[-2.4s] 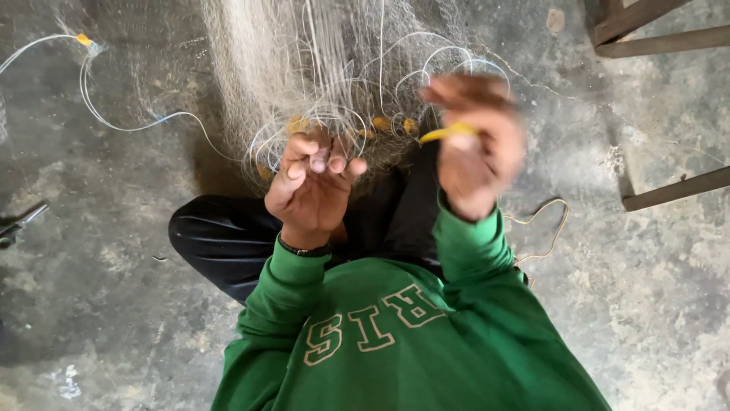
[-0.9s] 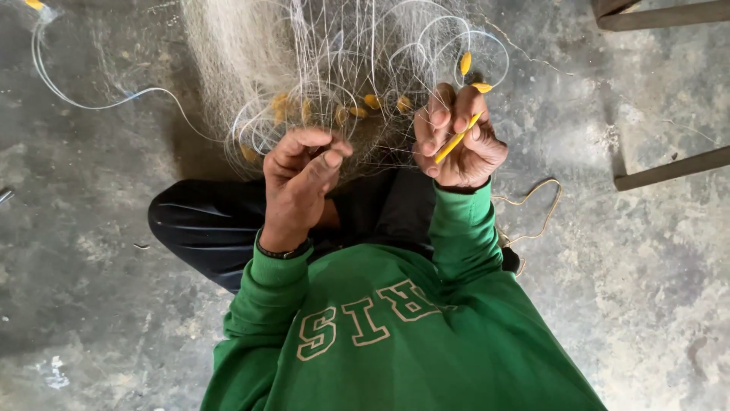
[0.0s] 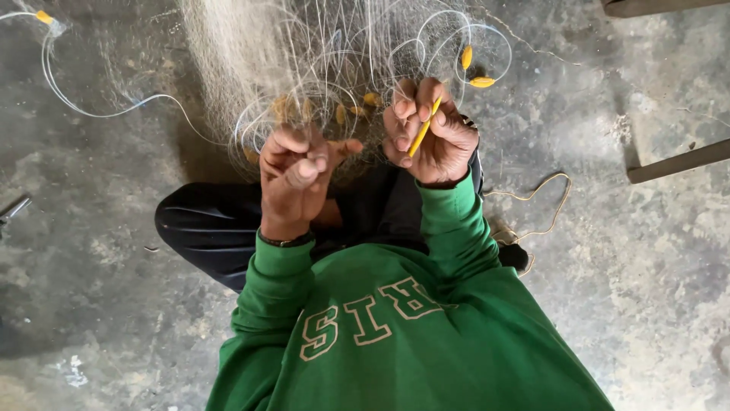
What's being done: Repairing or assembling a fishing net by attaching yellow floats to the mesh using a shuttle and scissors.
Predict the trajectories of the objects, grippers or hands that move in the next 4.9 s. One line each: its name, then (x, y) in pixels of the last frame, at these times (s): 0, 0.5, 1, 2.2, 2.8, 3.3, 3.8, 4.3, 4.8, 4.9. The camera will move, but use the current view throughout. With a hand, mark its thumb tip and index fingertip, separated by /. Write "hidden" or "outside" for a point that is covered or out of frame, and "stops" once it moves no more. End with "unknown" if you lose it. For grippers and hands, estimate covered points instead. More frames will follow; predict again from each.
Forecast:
yellow netting shuttle: (424, 127) (422, 125) (420, 171) (385, 159) (371, 169) (357, 231) (351, 189) (446, 183) (514, 248) (502, 255)
left hand: (303, 164)/(290, 150) (299, 179)/(289, 165) (301, 175)/(294, 158) (315, 196)/(317, 179) (310, 162)/(331, 143) (337, 164)/(314, 156) (324, 164)/(323, 161) (311, 149)/(313, 158) (346, 137)/(348, 142) (344, 138)/(346, 148)
right hand: (437, 117)/(429, 117) (432, 115)/(424, 114) (410, 171)/(411, 164) (388, 162)/(385, 156) (367, 174)/(364, 176) (364, 229)/(333, 226) (345, 197)/(342, 184) (449, 199)/(428, 193) (517, 255)/(517, 259) (490, 270)/(477, 267)

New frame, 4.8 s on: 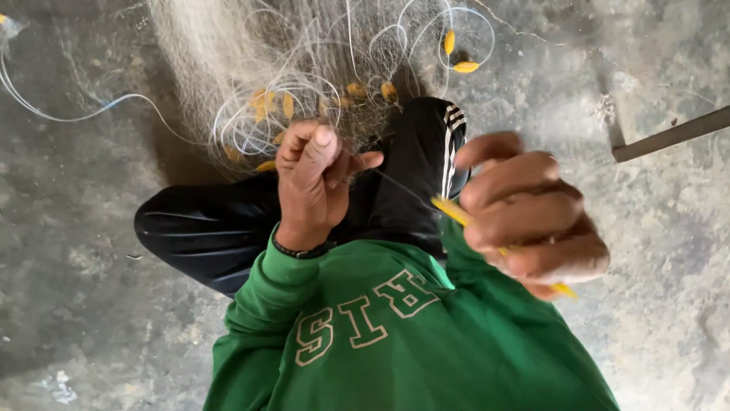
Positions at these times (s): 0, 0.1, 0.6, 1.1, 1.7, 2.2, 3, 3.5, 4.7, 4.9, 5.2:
yellow netting shuttle: (502, 248) (491, 254) (399, 159) (372, 148) (367, 177) (476, 306) (374, 154) (372, 170) (438, 258) (508, 245) (468, 300)
white mesh fishing net with yellow floats: (291, 64) (295, 71) (303, 82) (302, 79) (299, 76) (302, 76) (299, 81) (300, 78) (308, 76) stops
left hand: (327, 136)/(328, 142) (324, 138)/(327, 147) (313, 148)/(315, 158) (319, 147)/(325, 150) (330, 135)/(337, 142) (321, 147)/(310, 133) (354, 181)/(317, 145) (339, 174)/(339, 164) (324, 156)/(315, 146) (321, 152)/(323, 155) (325, 160)/(328, 165)
right hand: (505, 255)/(506, 259) (479, 271)/(465, 268) (408, 147)/(408, 162) (382, 139)/(381, 149) (372, 190)/(359, 191) (485, 308)/(460, 321) (378, 147)/(375, 153) (374, 176)/(376, 166) (435, 262)/(432, 253) (532, 267)/(523, 269) (466, 286)/(458, 287)

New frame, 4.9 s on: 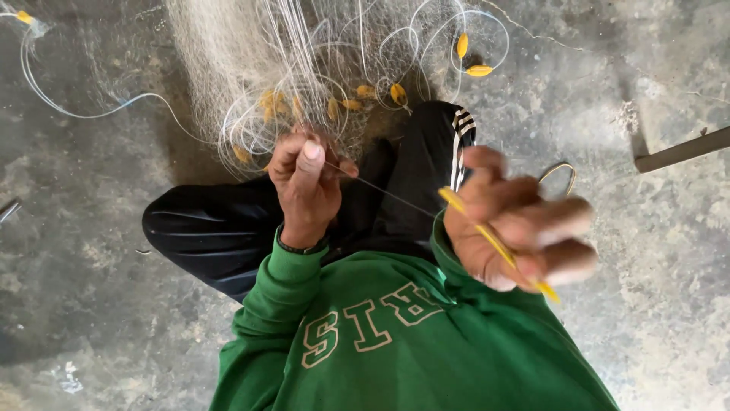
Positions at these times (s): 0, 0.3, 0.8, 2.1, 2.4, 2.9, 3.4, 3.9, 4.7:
yellow netting shuttle: (497, 244) (453, 303) (358, 151) (350, 163) (346, 169) (365, 305) (405, 162) (452, 164) (377, 155)
left hand: (314, 147)/(316, 151) (317, 156)/(321, 161) (317, 159)/(325, 160) (324, 151)/(334, 162) (326, 151)/(334, 162) (277, 152)/(307, 141) (300, 172)/(296, 146) (300, 174)/(296, 149) (304, 199)/(301, 174)
right hand: (522, 269)/(513, 271) (451, 288)/(443, 289) (370, 147)/(362, 151) (347, 164)/(351, 160) (336, 174)/(333, 190) (366, 307)/(358, 308) (408, 171)/(401, 172) (465, 162)/(449, 171) (379, 162)/(384, 148)

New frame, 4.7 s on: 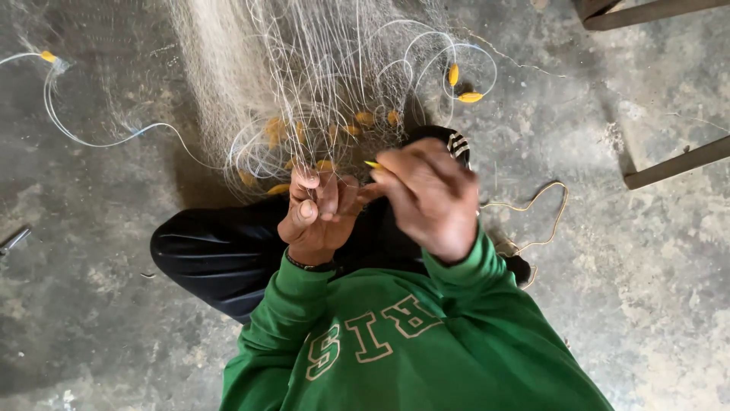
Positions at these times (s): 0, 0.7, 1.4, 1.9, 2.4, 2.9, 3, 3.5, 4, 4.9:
yellow netting shuttle: (379, 166) (360, 146) (361, 143) (345, 245) (367, 238) (389, 230) (367, 258) (358, 183) (333, 163) hidden
white mesh fishing net with yellow floats: (302, 88) (298, 91) (300, 92) (299, 91) (297, 94) (295, 93) (295, 93) (289, 96) (283, 99) (290, 96)
left hand: (311, 210)/(308, 186) (316, 205)/(313, 181) (323, 198)/(316, 177) (321, 183)/(315, 175) (347, 186)/(318, 169) (279, 201)/(311, 154) (279, 196)/(315, 152) (279, 227)/(301, 163) (293, 245)/(299, 167) (291, 179)/(313, 152)
right hand: (381, 171)/(386, 159) (362, 150)/(348, 132) (366, 147)/(356, 135) (334, 279)/(335, 281) (292, 318)/(288, 310) (408, 238)/(413, 235) (395, 267)/(405, 271) (360, 190)/(350, 176) (333, 160)/(339, 170) (287, 313)/(285, 311)

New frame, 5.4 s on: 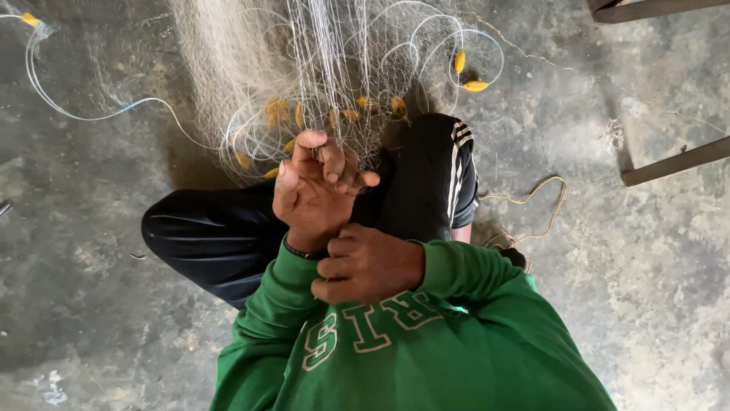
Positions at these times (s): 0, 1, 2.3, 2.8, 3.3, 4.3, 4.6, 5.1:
yellow netting shuttle: hidden hidden hidden (355, 140) (555, 218) (384, 161) (379, 156) (371, 160)
white mesh fishing net with yellow floats: (306, 78) (294, 77) (291, 78) (292, 77) (300, 74) (311, 74) (317, 75) (311, 78)
left hand: (281, 166)/(316, 139) (277, 156)/(313, 124) (302, 147)/(332, 127) (315, 126)/(355, 120) (319, 133)/(333, 125) (303, 159)/(315, 139) (308, 159)/(321, 141) (318, 165)/(332, 148)
right hand: (320, 291)/(311, 284) (362, 229)/(366, 230) (360, 134)/(329, 117) (348, 151)/(345, 157) (601, 240)/(593, 225) (395, 163)/(385, 154) (385, 153)/(384, 153) (373, 165)/(370, 146)

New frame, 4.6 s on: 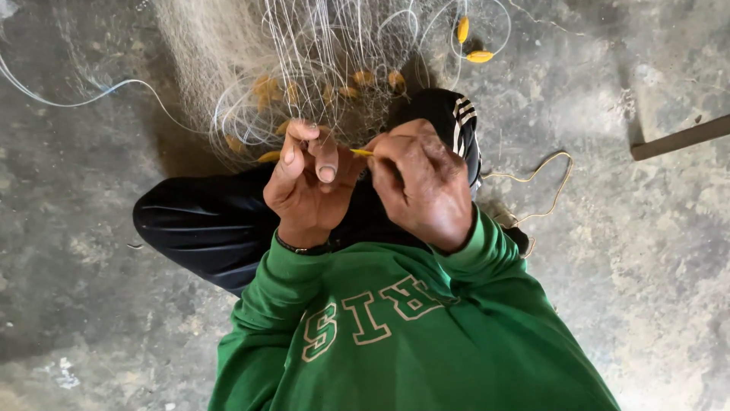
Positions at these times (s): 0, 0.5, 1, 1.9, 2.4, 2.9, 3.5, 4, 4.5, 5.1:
yellow netting shuttle: (368, 153) (358, 161) (369, 191) (356, 153) (350, 135) (346, 154) (404, 260) (356, 320) (481, 301) (510, 194)
white mesh fishing net with yellow floats: (297, 63) (292, 64) (291, 64) (288, 67) (289, 68) (285, 69) (276, 70) (282, 69) stops
left hand: (293, 156)/(306, 136) (305, 161)/(319, 142) (312, 166)/(325, 147) (322, 159)/(314, 153) (316, 153)/(326, 146) (312, 148)/(326, 143) (282, 149)/(301, 139) (277, 153)/(296, 140) (326, 160)/(294, 133) (336, 153)/(302, 138)
right hand: (375, 149)/(373, 150) (361, 166)/(356, 145) (386, 204)/(373, 187) (369, 263)/(343, 258) (361, 129)/(357, 135) (350, 144)/(349, 150) (403, 287)/(402, 284) (373, 316)/(358, 312) (483, 293)/(452, 292) (471, 190)/(471, 197)

